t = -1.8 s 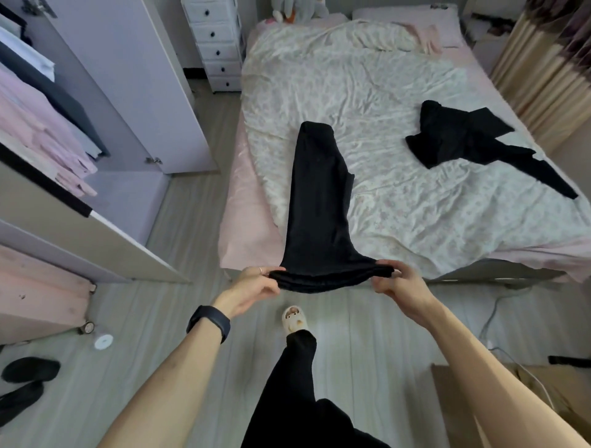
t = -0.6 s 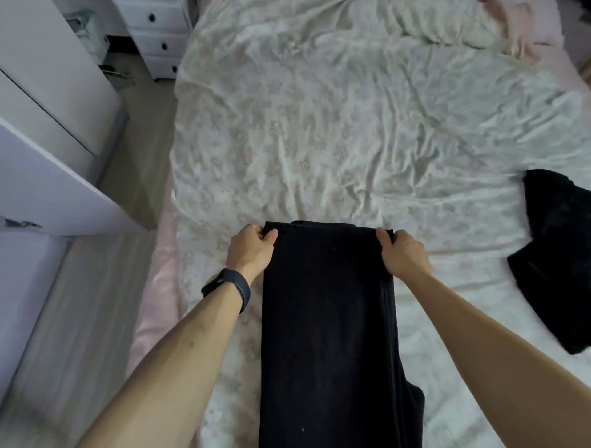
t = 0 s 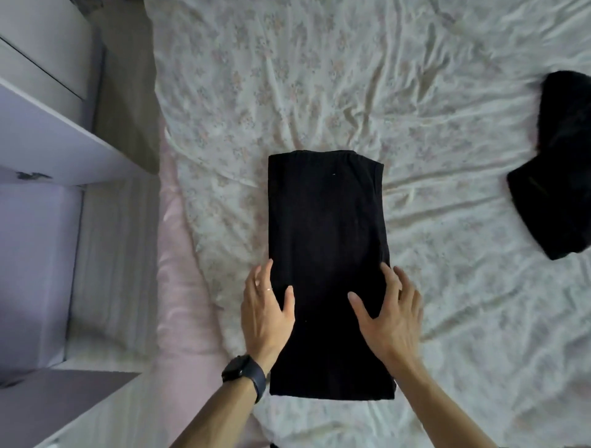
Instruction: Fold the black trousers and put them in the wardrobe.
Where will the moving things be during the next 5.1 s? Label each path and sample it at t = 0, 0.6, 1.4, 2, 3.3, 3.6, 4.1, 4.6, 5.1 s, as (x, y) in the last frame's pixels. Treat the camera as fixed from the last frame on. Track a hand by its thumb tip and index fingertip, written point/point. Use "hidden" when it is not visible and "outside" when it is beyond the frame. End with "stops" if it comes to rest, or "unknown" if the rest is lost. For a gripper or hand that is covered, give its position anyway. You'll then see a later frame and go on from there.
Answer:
black trousers: (328, 272) (331, 275) (342, 254) (334, 235) (329, 240) (319, 271) hidden hidden hidden
left hand: (290, 287)/(269, 261) (293, 386)/(283, 390) (292, 205)/(289, 217) (302, 195)/(282, 170) (294, 219)/(276, 184) (276, 264)/(274, 220) unknown
right hand: (353, 295)/(387, 266) (386, 387)/(398, 387) (390, 208)/(388, 214) (365, 200)/(383, 177) (357, 232)/(379, 199) (344, 269)/(358, 219) unknown

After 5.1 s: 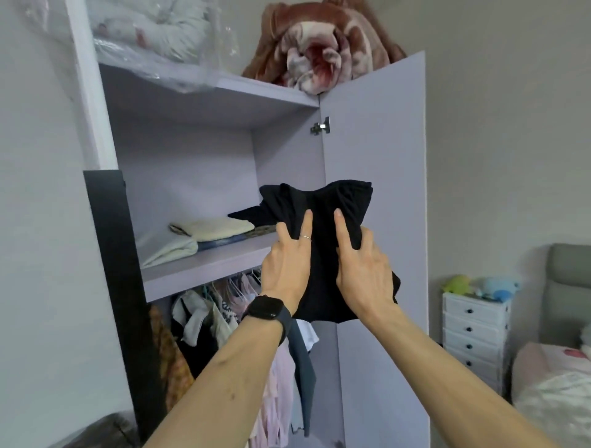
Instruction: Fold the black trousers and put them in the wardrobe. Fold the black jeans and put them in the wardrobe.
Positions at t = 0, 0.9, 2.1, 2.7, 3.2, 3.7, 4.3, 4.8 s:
black trousers: (323, 249) (301, 203) (258, 213) (256, 209) (274, 204) hidden hidden hidden
left hand: (289, 251)/(302, 208) (283, 202)/(285, 182) (247, 207)/(241, 203) (248, 206)/(242, 204) (224, 260)/(210, 249) outside unknown
right hand: (353, 262)/(344, 214) (312, 202)/(311, 180) (256, 204)/(253, 195) (260, 208)/(258, 201) (242, 241)/(232, 234) outside unknown

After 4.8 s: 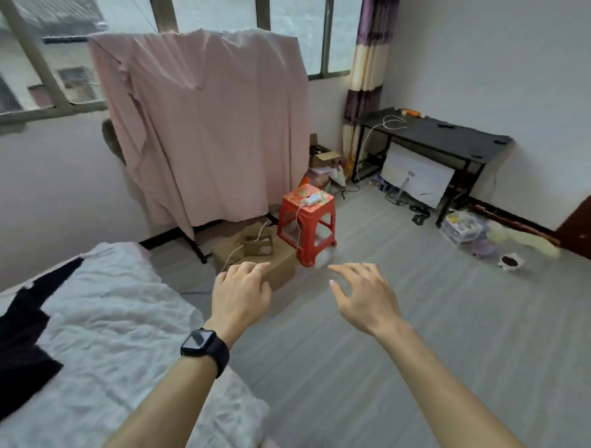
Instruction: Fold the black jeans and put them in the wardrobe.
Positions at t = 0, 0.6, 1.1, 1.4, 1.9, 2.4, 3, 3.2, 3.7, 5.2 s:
black jeans: (22, 344) (22, 344) (22, 344) (22, 344) (22, 344) (22, 344) (3, 338) outside outside outside
left hand: (263, 283)/(267, 264) (190, 243)/(179, 233) (66, 254)/(48, 249) (21, 257)/(2, 254) (19, 324)/outside outside (44, 349)/(38, 351) (11, 344)/(2, 356) outside outside
right hand: (333, 280)/(331, 266) (250, 207)/(239, 199) (133, 209)/(119, 204) (80, 210)/(67, 207) (57, 289)/(44, 291) (80, 312)/(62, 316) (4, 336)/(3, 329) (6, 334)/outside outside outside

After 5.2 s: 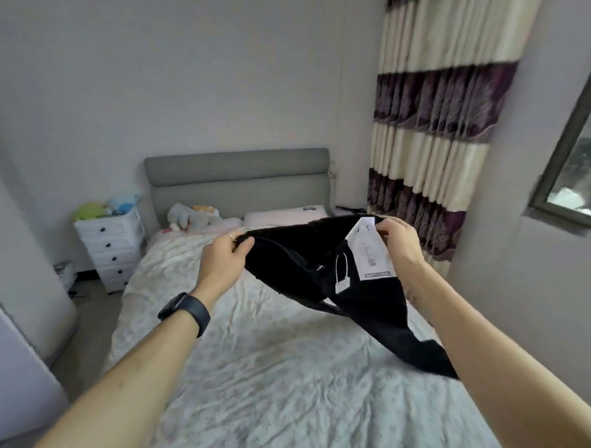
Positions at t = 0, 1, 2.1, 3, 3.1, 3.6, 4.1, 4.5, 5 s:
black jeans: (337, 282) hidden hidden hidden hidden hidden hidden outside (264, 313)

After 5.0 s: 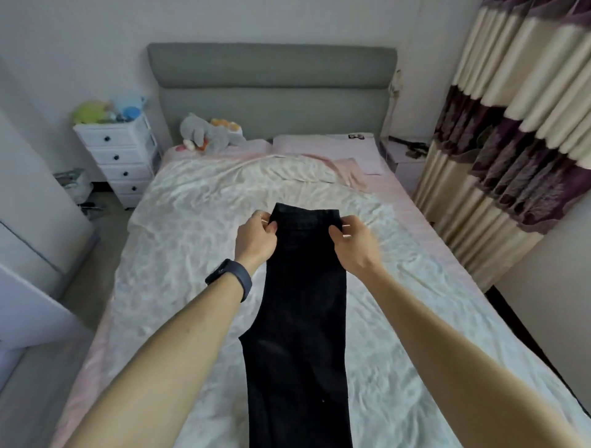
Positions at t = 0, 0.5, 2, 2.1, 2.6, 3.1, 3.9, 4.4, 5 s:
black jeans: (300, 333) (294, 350) (291, 434) (291, 439) outside outside outside outside (291, 371)
left hand: (273, 220)/(274, 221) (264, 304)/(258, 299) outside outside outside outside outside outside (270, 309)/(267, 311)
right hand: (332, 224)/(335, 223) (316, 309)/(326, 301) outside outside outside outside outside outside (319, 303)/(320, 306)

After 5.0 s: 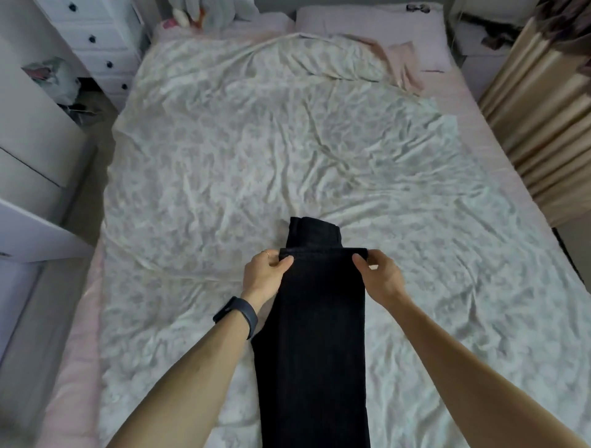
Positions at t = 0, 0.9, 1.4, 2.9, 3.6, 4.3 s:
black jeans: (316, 342) (310, 315) (310, 315) (315, 344) (302, 347) (355, 380)
left hand: (290, 257)/(286, 258) (306, 261)/(309, 241) (315, 429)/(304, 382) (290, 290)/(286, 281) (323, 305)/(321, 277) (336, 349)/(328, 342)
right hand: (356, 254)/(358, 257) (328, 274)/(337, 255) (314, 412)/(329, 372) (352, 288)/(353, 283) (333, 378)/(367, 378) (411, 388)/(418, 385)

